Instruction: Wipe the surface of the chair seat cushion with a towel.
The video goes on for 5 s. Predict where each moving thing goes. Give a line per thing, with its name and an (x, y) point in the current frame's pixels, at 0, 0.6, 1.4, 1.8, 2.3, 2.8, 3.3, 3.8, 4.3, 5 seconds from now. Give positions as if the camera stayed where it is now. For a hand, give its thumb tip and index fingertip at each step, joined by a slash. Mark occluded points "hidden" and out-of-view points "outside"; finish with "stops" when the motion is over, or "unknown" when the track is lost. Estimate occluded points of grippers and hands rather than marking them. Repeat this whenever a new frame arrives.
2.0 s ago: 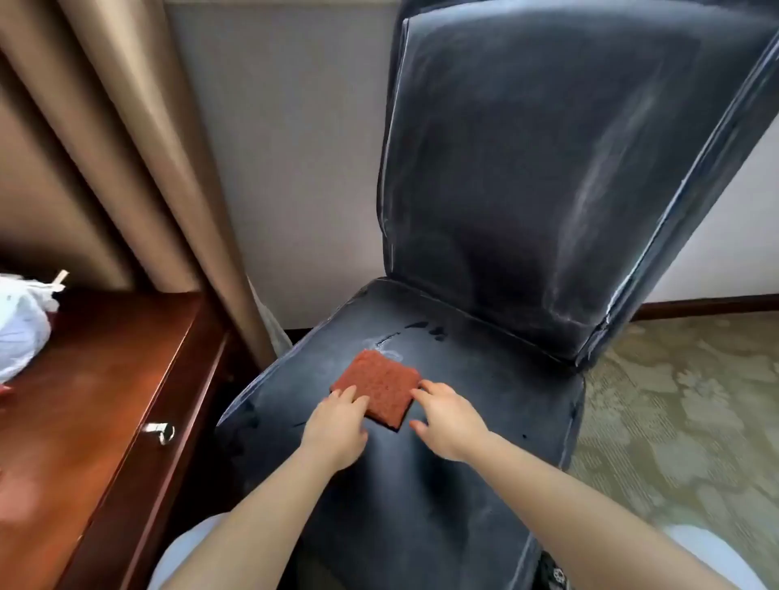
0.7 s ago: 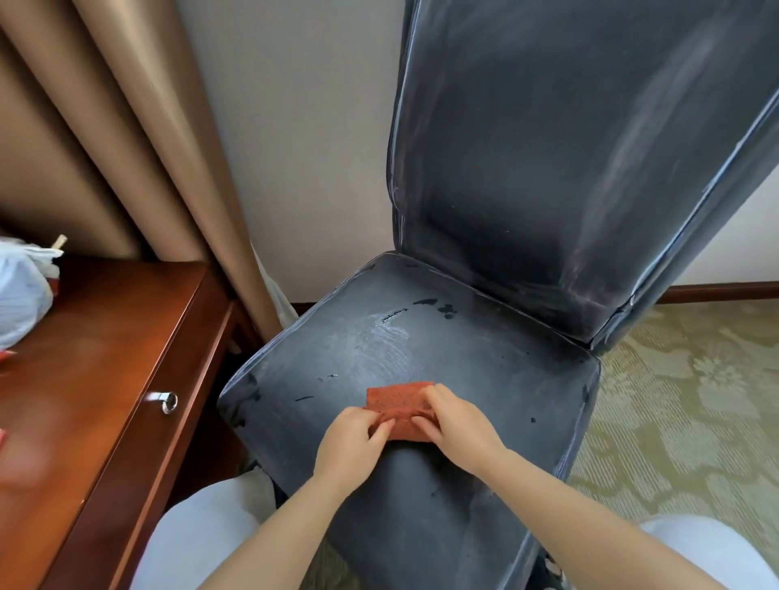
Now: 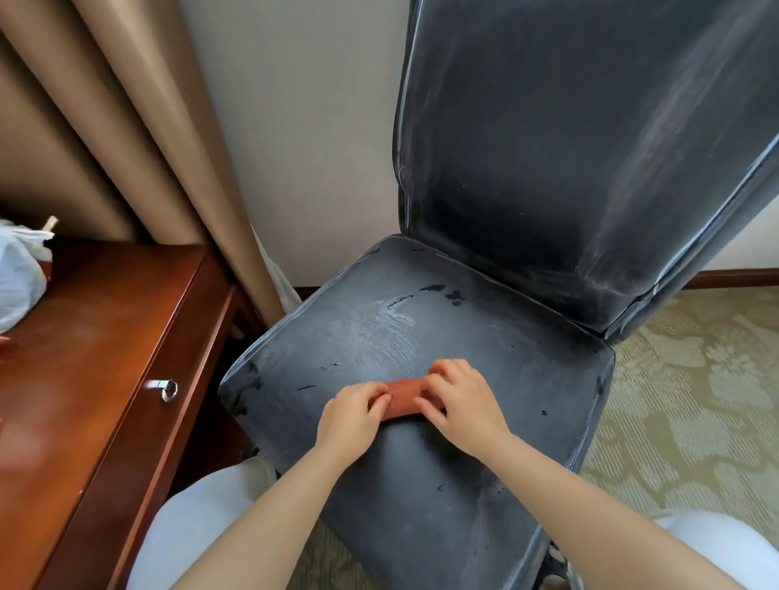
small orange-red towel: (404, 398) (411, 396) (457, 470) (479, 460) (445, 548) (411, 572) outside outside outside outside
left hand: (386, 386)/(389, 380) (396, 400)/(394, 390) (416, 482)/(425, 416) (419, 485)/(408, 430) (399, 489)/(394, 429) (390, 494)/(393, 450) (389, 514)/(394, 448) (388, 515)/(388, 455) (390, 536)/(390, 458) (393, 533)/(391, 458)
right hand: (420, 395)/(427, 394) (432, 378)/(430, 379) (448, 449)/(449, 449) (481, 476)/(474, 460) (439, 560)/(425, 526) (415, 584)/(399, 560) outside outside outside outside

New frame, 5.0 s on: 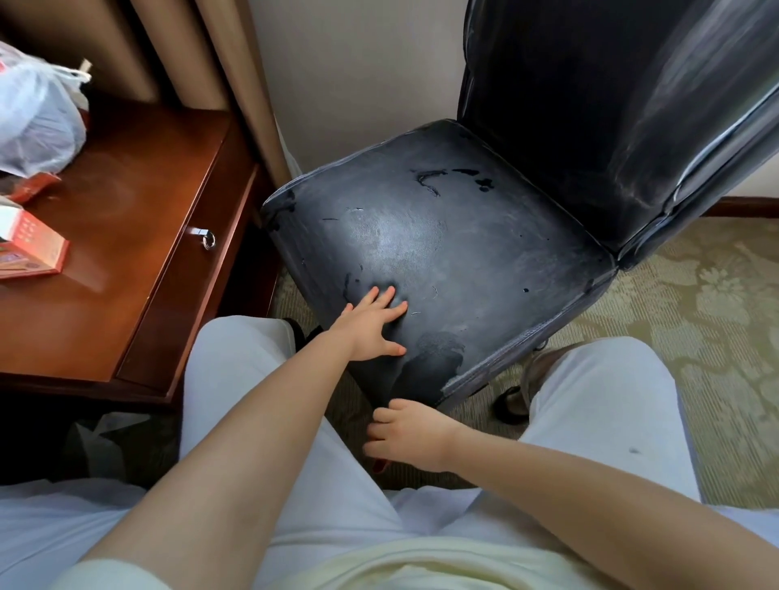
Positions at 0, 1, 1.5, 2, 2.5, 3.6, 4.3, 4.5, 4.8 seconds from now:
small orange-red towel: (380, 465) (400, 436) (449, 394) (443, 390) (448, 388) (479, 345) (490, 340) (454, 367) (482, 350)
left hand: (405, 348)/(406, 297) (404, 360)/(406, 297) (405, 367)/(407, 296) (399, 371)/(425, 311) (430, 406)/(424, 310) (430, 404)/(417, 309) (421, 402)/(412, 307) (417, 401)/(410, 307) (409, 399)/(407, 305)
right hand: (403, 464)/(377, 458) (418, 434)/(397, 424) (458, 400)/(446, 390) (441, 394)/(442, 385) (446, 395)/(453, 375) (477, 348)/(492, 338) (481, 343)/(496, 331) (444, 367)/(459, 354) (473, 351)/(493, 343)

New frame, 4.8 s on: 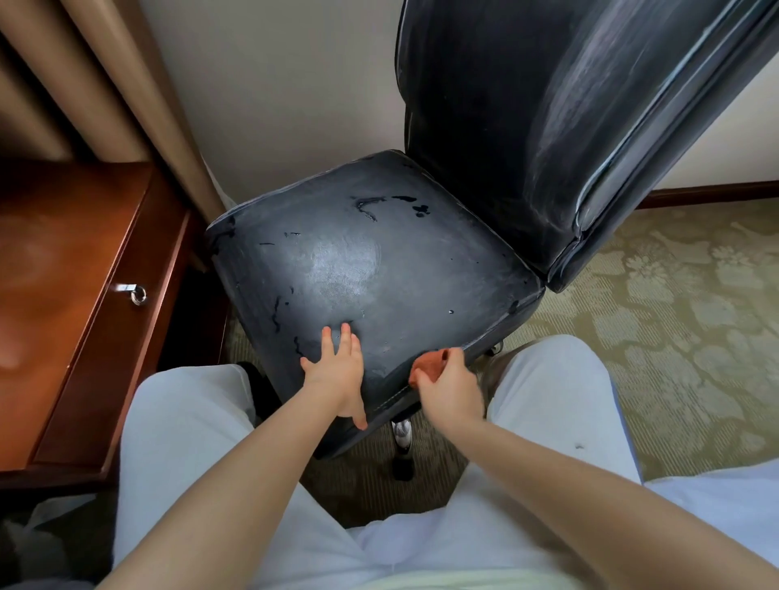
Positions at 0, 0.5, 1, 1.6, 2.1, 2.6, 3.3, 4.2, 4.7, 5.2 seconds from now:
small orange-red towel: (427, 366) (407, 393) (411, 386) (433, 371) (453, 351) (460, 351) (459, 345) (494, 318) (466, 344) (478, 337)
left hand: (363, 428)/(351, 333) (365, 429)/(382, 336) (366, 431)/(382, 336) (323, 423)/(375, 338) (326, 421)/(375, 341) (393, 417)/(399, 334) (392, 416)/(413, 330) (394, 410)/(415, 330) (413, 399)/(424, 320) (442, 379)/(450, 305)
right hand: (418, 369)/(436, 358) (403, 388)/(421, 385) (411, 380)/(420, 381) (430, 367)/(438, 370) (440, 347)/(451, 349) (452, 347)/(465, 351) (451, 339)/(462, 343) (490, 314)/(500, 320) (464, 338)/(474, 342) (476, 332)/(485, 334)

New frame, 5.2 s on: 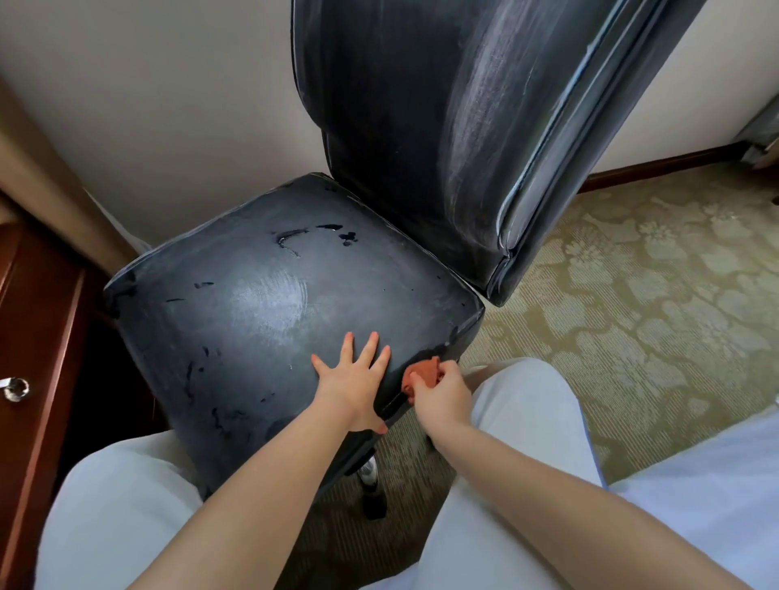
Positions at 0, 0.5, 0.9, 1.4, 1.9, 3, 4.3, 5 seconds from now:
small orange-red towel: (420, 375) (456, 332) (456, 326) (463, 311) (477, 295) (480, 309) (471, 301) (435, 319)
left hand: (388, 427)/(387, 342) (393, 429)/(397, 334) (397, 427)/(402, 330) (423, 369)/(419, 299) (454, 321)/(427, 276) (433, 348)/(427, 291) (433, 341)/(421, 278) (387, 398)/(377, 326)
right hand: (416, 370)/(427, 370) (456, 329)/(465, 330) (454, 325)/(464, 323) (462, 312)/(466, 309) (471, 298)/(475, 295) (483, 308)/(488, 303) (477, 298)/(479, 298) (447, 319)/(443, 324)

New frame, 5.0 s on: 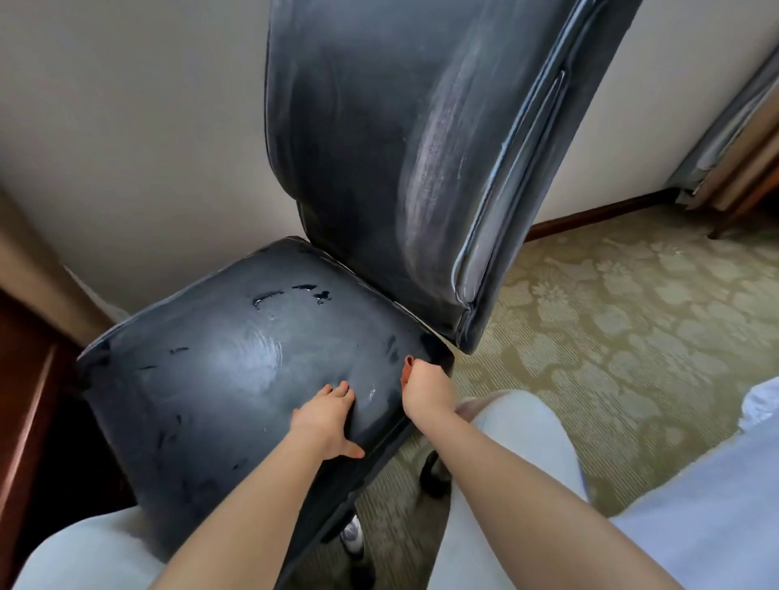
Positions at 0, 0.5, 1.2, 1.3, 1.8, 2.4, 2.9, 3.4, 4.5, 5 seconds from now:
small orange-red towel: (407, 370) (402, 379) (403, 374) (401, 371) (425, 339) (421, 344) (425, 333) (422, 325) (410, 312) (405, 312)
left hand: (363, 454)/(352, 381) (352, 460)/(345, 387) (351, 460)/(346, 387) (349, 457)/(345, 388) (376, 368)/(375, 342) (390, 364)/(385, 331) (391, 362)/(381, 317) (393, 365)/(369, 308) (386, 361)/(368, 310) (382, 363)/(369, 314)
right hand: (417, 370)/(415, 375) (411, 370)/(413, 376) (414, 374)/(412, 376) (408, 376)/(410, 372) (426, 342)/(437, 330) (428, 353)/(429, 329) (434, 336)/(434, 328) (429, 331)/(433, 322) (417, 320)/(423, 320) (414, 325)/(414, 316)

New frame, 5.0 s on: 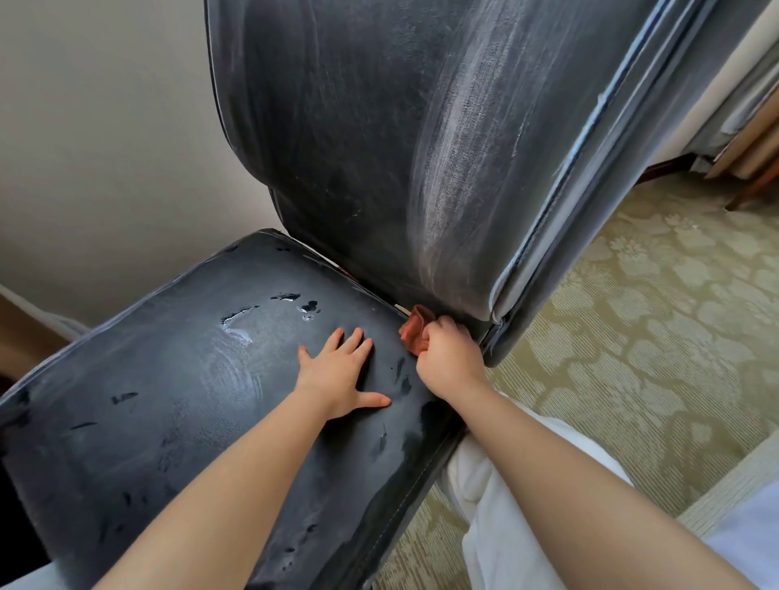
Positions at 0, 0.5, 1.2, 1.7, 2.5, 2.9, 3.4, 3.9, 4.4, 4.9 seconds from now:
small orange-red towel: (416, 330) (404, 324) (387, 312) (378, 310) (338, 282) (335, 276) (323, 269) (318, 265) (299, 272) (290, 259)
left hand: (391, 400)/(371, 332) (380, 367)/(359, 319) (350, 352)/(349, 329) (335, 355)/(331, 340) (311, 332)/(313, 314) (311, 331)/(308, 310) (309, 330)/(305, 308) (264, 312)/(248, 291) (259, 328)/(251, 311) (254, 326)/(245, 305)
right hand: (429, 348)/(428, 334) (406, 330)/(407, 308) (391, 316)/(390, 307) (383, 315)/(381, 304) (344, 285)/(342, 278) (339, 279)/(337, 271) (329, 272)/(322, 263) (325, 268)/(325, 255) (305, 277)/(299, 258) (300, 261)/(294, 245)

